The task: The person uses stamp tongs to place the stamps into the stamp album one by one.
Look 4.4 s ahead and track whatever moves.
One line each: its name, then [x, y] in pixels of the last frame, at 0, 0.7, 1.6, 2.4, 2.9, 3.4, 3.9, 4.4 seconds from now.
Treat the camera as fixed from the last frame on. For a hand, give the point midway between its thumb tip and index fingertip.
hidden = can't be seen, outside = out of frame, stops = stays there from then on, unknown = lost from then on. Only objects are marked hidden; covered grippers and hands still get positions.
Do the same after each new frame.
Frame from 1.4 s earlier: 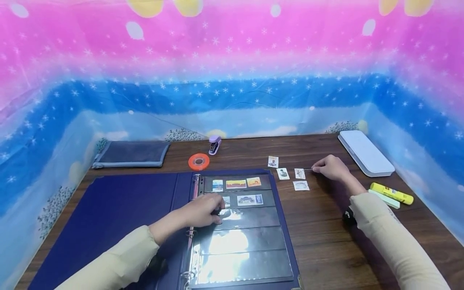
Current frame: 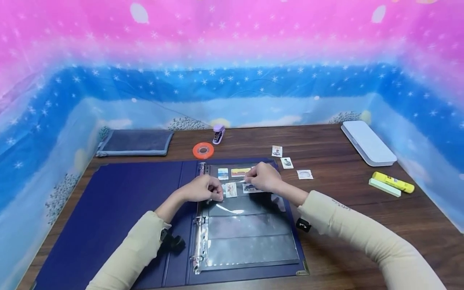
metal stamp tongs: [243, 180] [237, 192] [235, 198] [273, 170] [316, 167] [316, 171] [315, 172] [311, 162]
small pale portrait stamp: [231, 190] [226, 200] [224, 208] stops
wide white stamp with gray picture: [304, 174] [304, 174] [304, 174] [304, 174] [304, 174] [304, 174] [304, 176] [297, 167]
right hand: [240, 179] [233, 188] [234, 193] [270, 168] [311, 163] [311, 167] [311, 168] [306, 160]

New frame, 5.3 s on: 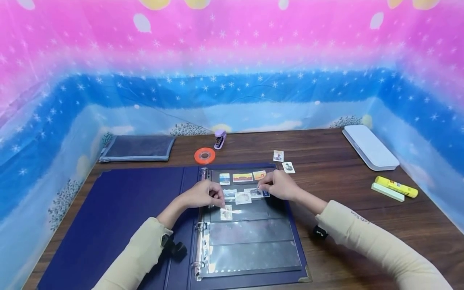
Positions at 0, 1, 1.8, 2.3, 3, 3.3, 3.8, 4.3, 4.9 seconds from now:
metal stamp tongs: [255, 189] [254, 199] [255, 202] [255, 194] [300, 162] [298, 162] [296, 157] [268, 182] [267, 194]
wide white stamp with gray picture: [243, 197] [242, 208] [243, 211] stops
white stamp with dark green portrait: [289, 168] [289, 168] [289, 168] [289, 168] [289, 168] [288, 168] [286, 163] [258, 189] [258, 201]
right hand: [253, 185] [251, 193] [251, 196] [253, 191] [296, 160] [294, 160] [292, 156] [267, 178] [266, 189]

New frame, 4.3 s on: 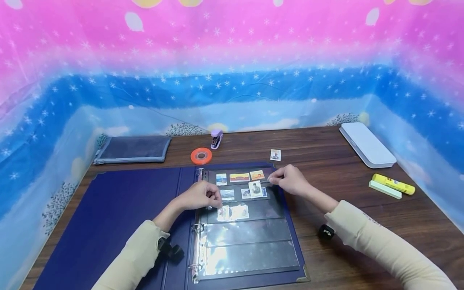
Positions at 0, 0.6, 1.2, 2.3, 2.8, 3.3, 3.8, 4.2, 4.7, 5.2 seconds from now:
metal stamp tongs: [265, 181] [264, 193] [266, 199] [276, 170] [287, 152] [287, 152] [281, 151] [281, 152] [278, 183] [281, 194]
white stamp with dark green portrait: [255, 188] [255, 201] [257, 207] [258, 211] stops
cream and orange portrait stamp: [276, 155] [276, 155] [276, 155] [276, 155] [276, 155] [276, 155] [272, 156] [269, 158] [268, 189] [271, 200]
right hand: [264, 177] [263, 189] [265, 194] [274, 167] [284, 151] [285, 151] [280, 149] [278, 151] [276, 180] [280, 191]

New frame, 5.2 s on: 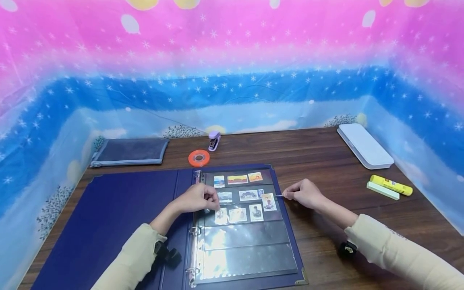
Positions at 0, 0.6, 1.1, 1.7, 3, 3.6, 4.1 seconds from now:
metal stamp tongs: [279, 196] [280, 199] [280, 199] [278, 198] [278, 196] [279, 197] [286, 176]
right hand: [278, 192] [279, 196] [276, 194] [275, 192] [272, 191] [273, 191] [284, 172]

